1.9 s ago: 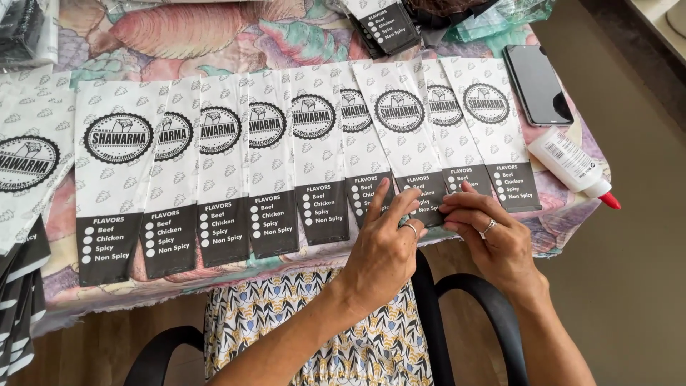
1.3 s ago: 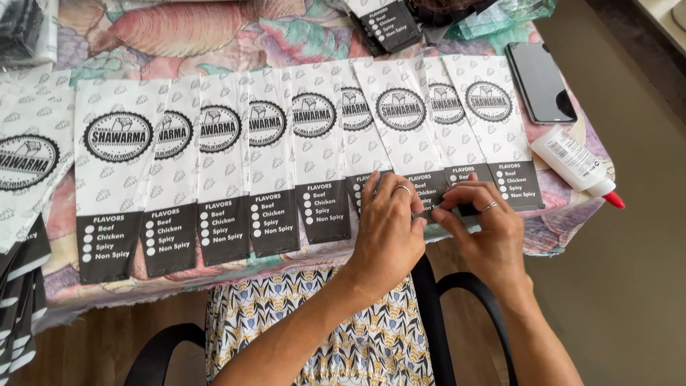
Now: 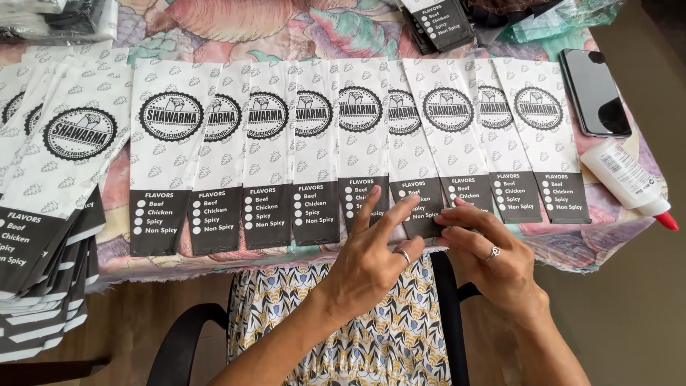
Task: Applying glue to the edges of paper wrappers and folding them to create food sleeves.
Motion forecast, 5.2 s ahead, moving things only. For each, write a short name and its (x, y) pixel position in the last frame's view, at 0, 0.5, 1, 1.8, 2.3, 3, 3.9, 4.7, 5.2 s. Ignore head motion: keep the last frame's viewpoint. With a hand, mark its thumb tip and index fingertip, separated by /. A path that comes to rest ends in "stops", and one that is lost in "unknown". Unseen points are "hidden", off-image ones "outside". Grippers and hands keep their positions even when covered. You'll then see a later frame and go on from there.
left hand: (414, 246)/(417, 243) (416, 236)/(414, 237) (414, 227)/(406, 236) (419, 227)/(411, 230) (366, 247)/(363, 220) (363, 236)/(354, 232) (342, 240)/(358, 217) (301, 254)/(301, 246) (307, 238)/(291, 232)
right hand: (440, 234)/(440, 237) (443, 229)/(436, 233) (437, 217)/(444, 225) (442, 218)/(448, 207) (381, 246)/(378, 228) (385, 232)/(386, 235) (384, 229)/(379, 221) (334, 250)/(327, 241) (320, 233)/(323, 221)

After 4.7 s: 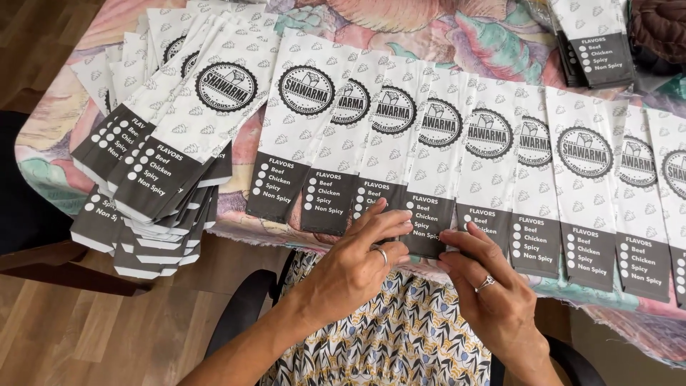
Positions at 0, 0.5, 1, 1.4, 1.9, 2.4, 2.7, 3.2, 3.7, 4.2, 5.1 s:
left hand: (404, 260)/(407, 253) (413, 246)/(406, 236) (431, 244)/(416, 227) (377, 245)/(377, 231) (361, 251)/(356, 240) (362, 239)/(350, 239) (352, 232)/(350, 218) (344, 227)/(351, 213) (309, 238)/(305, 214) (304, 236)/(298, 225) (289, 225)/(292, 204)
right hand: (447, 268)/(443, 257) (436, 247)/(443, 236) (439, 254)/(443, 241) (452, 246)/(451, 229) (389, 256)/(388, 247) (387, 239)/(393, 246) (383, 235)/(389, 227) (388, 240)/(387, 230) (334, 248)/(332, 230) (330, 243)/(328, 236) (337, 231)/(331, 217)

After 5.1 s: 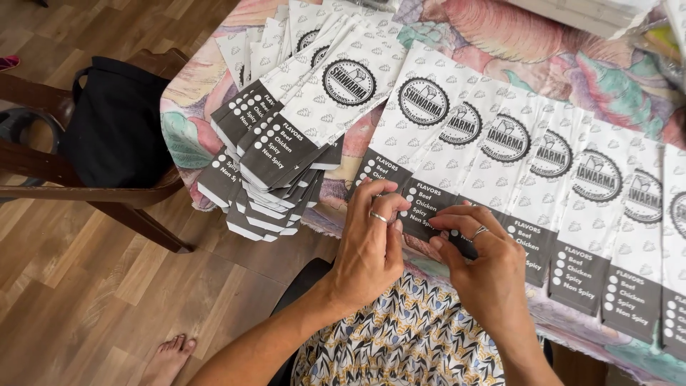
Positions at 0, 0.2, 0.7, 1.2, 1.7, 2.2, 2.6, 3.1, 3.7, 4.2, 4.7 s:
left hand: (390, 223)/(404, 205) (424, 228)/(408, 206) (417, 225)/(405, 207) (422, 228)/(410, 207) (418, 220)/(412, 203) (390, 214)/(409, 202) (401, 224)/(417, 212) (354, 212)/(369, 184) (347, 203)/(352, 203) (352, 201)/(352, 204) (353, 201)/(350, 185)
right hand: (433, 240)/(433, 225) (431, 237)/(433, 225) (557, 145)/outside (438, 233)/(440, 222) (438, 232)/(441, 220) (437, 236)/(439, 222) (503, 237)/(649, 166) (379, 235)/(381, 207) (379, 221)/(379, 214) (385, 212)/(383, 211) (371, 208)/(377, 195)

